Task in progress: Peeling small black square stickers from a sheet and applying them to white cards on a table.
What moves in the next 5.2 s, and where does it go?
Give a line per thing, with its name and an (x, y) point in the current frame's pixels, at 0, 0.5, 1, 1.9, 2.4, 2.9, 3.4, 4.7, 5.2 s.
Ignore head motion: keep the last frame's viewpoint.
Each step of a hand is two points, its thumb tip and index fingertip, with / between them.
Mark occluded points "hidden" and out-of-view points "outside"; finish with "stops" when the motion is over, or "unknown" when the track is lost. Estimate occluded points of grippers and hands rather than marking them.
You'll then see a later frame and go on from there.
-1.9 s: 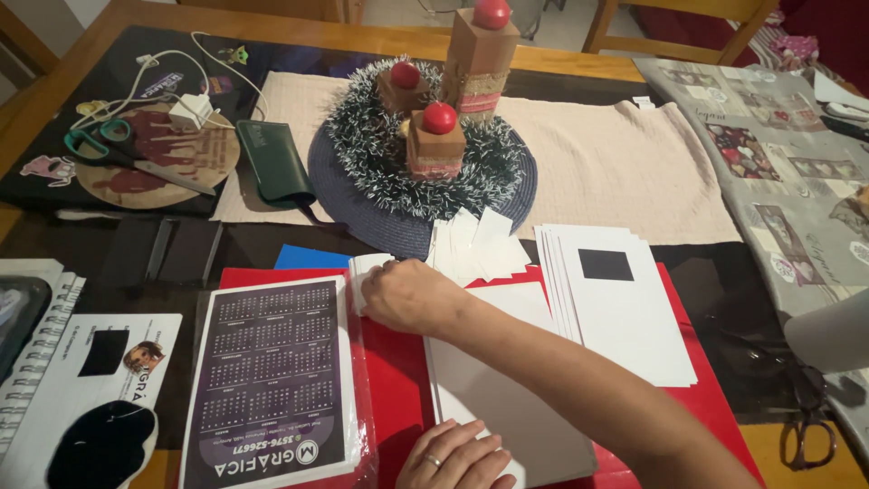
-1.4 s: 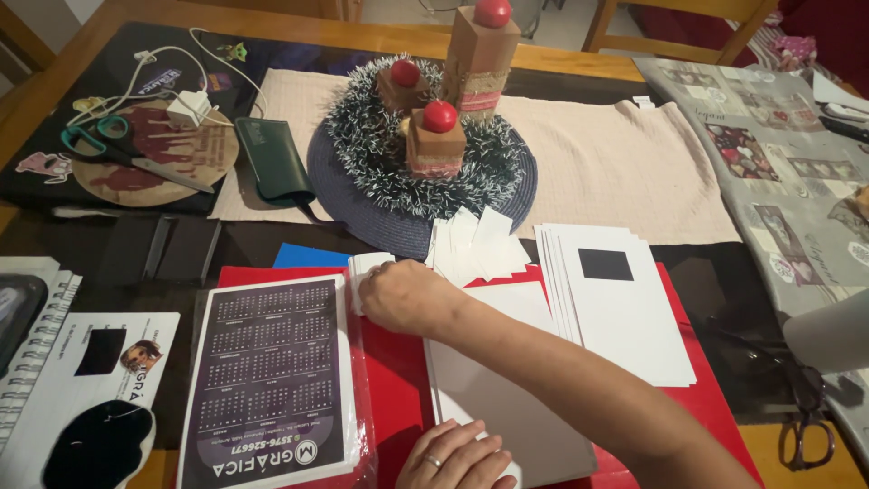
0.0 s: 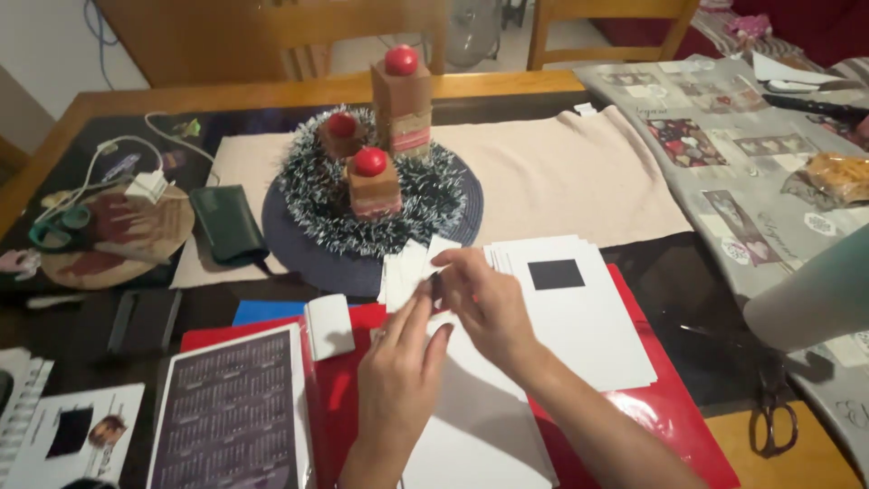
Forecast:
black square sticker: (436, 289) (404, 302) (404, 301) (403, 298) (406, 300) (404, 299) (405, 300) (389, 289) (393, 295)
white sticker backing paper: hidden hidden hidden hidden hidden hidden hidden (445, 251) (439, 281)
left hand: (445, 327)/(424, 289) (414, 329)/(401, 289) (429, 337)/(403, 286) (431, 338)/(406, 282) (433, 340)/(406, 286) (431, 341)/(406, 287) (433, 340)/(405, 286) (373, 317)/(380, 319) (363, 312)/(374, 311)
right hand: (450, 283)/(436, 267) (411, 298)/(412, 291) (414, 298)/(409, 290) (410, 300)/(408, 291) (415, 296)/(412, 293) (409, 301)/(407, 291) (414, 296)/(407, 288) (464, 232)/(459, 243) (435, 292)/(436, 258)

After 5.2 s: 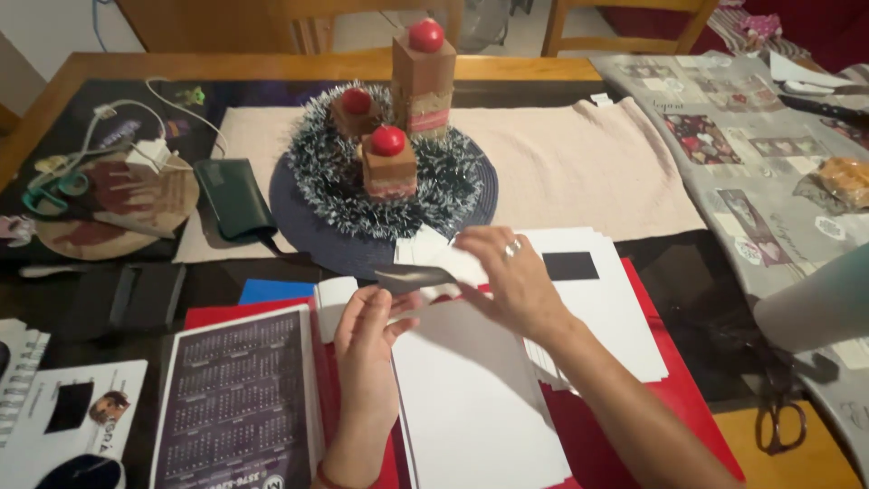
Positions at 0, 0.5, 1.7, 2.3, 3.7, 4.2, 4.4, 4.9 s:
black square sticker: (414, 278) (480, 290) (448, 337) stops
left hand: (384, 294)/(394, 294) (409, 340)/(428, 325) (476, 446)/(469, 409) stops
right hand: (455, 276)/(459, 242) (514, 282)/(513, 287) (465, 312)/(468, 318) (463, 315)/(466, 322) (463, 313)/(460, 314) (457, 326)/(464, 314) (450, 336)/(468, 305) (453, 366)/(446, 323)

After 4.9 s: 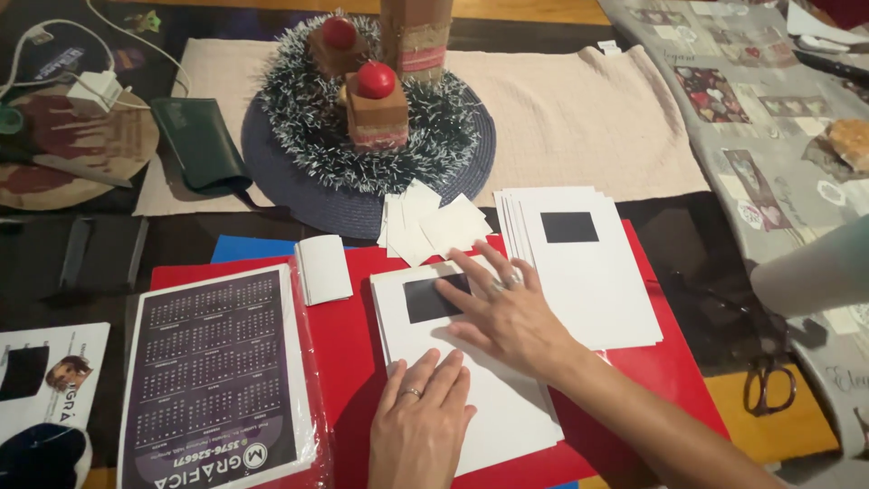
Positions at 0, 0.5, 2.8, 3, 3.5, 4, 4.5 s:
black square sticker: (437, 297) (437, 297) (502, 287) (580, 227) stops
white card: (466, 359) (466, 359) (550, 343) (604, 285) (596, 272) stops
left hand: (470, 407)/(464, 369) (470, 407)/(465, 368) (585, 482)/(589, 462) (553, 474)/(559, 457) (505, 464)/(503, 442) (454, 430)/(448, 400) (449, 426)/(443, 401)
right hand: (447, 330)/(440, 285) (460, 316)/(449, 275) (614, 407)/(607, 386) (647, 327)/(633, 303) (660, 325)/(641, 322) (573, 388)/(567, 337) (328, 312)/(312, 235)

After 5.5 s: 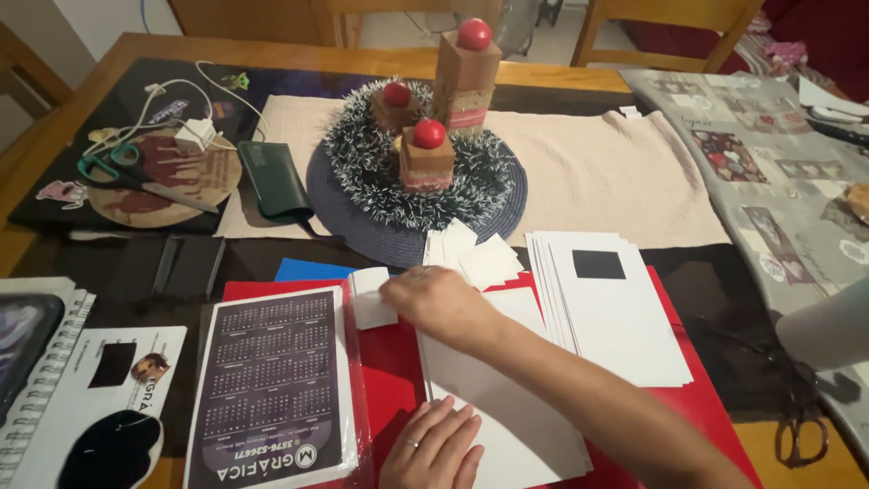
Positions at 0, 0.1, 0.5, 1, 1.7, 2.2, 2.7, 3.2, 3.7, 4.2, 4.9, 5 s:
black square sticker: (375, 296) (404, 299) (479, 295) (468, 281) stops
left hand: (479, 444)/(477, 419) (477, 440)/(477, 416) (519, 372)/(481, 302) (495, 320)/(471, 264) (494, 334)/(456, 262) (503, 336)/(457, 266) (506, 337)/(465, 268) (510, 341)/(466, 263) (509, 341)/(472, 266) (510, 343)/(475, 270) (507, 339)/(460, 268) (505, 339)/(461, 267)
right hand: (387, 306)/(383, 298) (417, 290)/(418, 291) (479, 293)/(490, 299) (479, 275)/(473, 261) (474, 283)/(472, 276) stops

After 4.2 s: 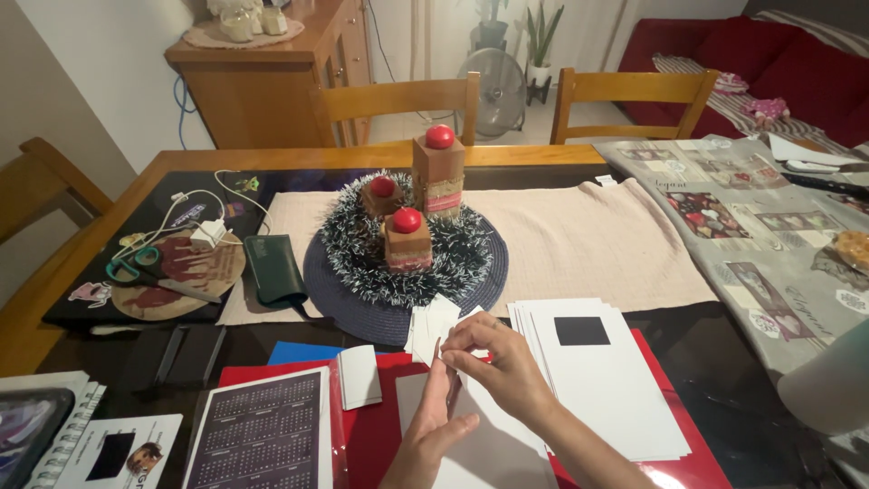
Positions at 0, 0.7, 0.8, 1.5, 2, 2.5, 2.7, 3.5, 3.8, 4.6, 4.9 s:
left hand: (476, 416)/(447, 344) (474, 412)/(434, 343) (474, 413)/(434, 341) (474, 411)/(448, 341) (474, 411)/(439, 342) (474, 413)/(438, 342) (475, 413)/(436, 342) (424, 374)/(426, 352) (426, 374)/(429, 359) stops
right hand: (446, 354)/(446, 353) (443, 358)/(442, 352) (444, 357)/(440, 352) (442, 358)/(436, 349) (443, 355)/(437, 352) (441, 356)/(439, 350) (444, 354)/(440, 352) (435, 363)/(429, 357) (438, 362)/(433, 354) (436, 364)/(428, 352) (431, 368)/(427, 360)

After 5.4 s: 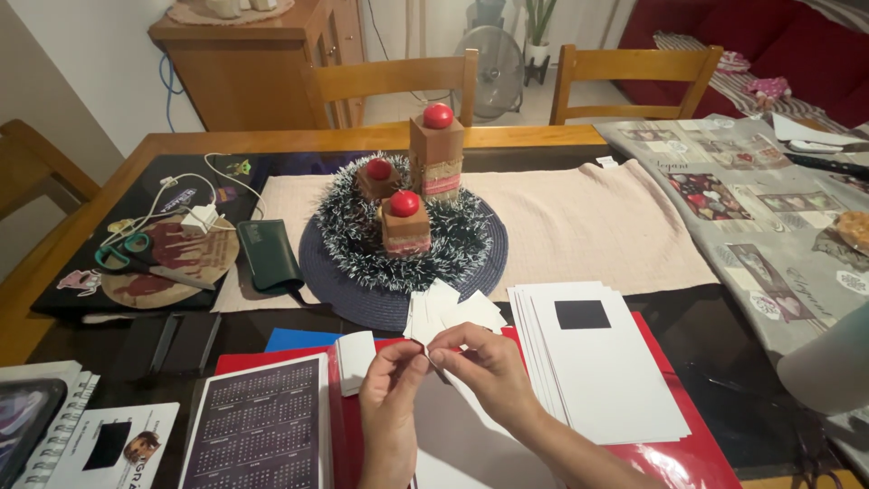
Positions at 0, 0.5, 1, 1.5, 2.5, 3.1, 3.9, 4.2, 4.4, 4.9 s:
black square sticker: (436, 365) (439, 372) (440, 373) (442, 376) (442, 375) (443, 376) (436, 388) (427, 390) (431, 392) (426, 383)

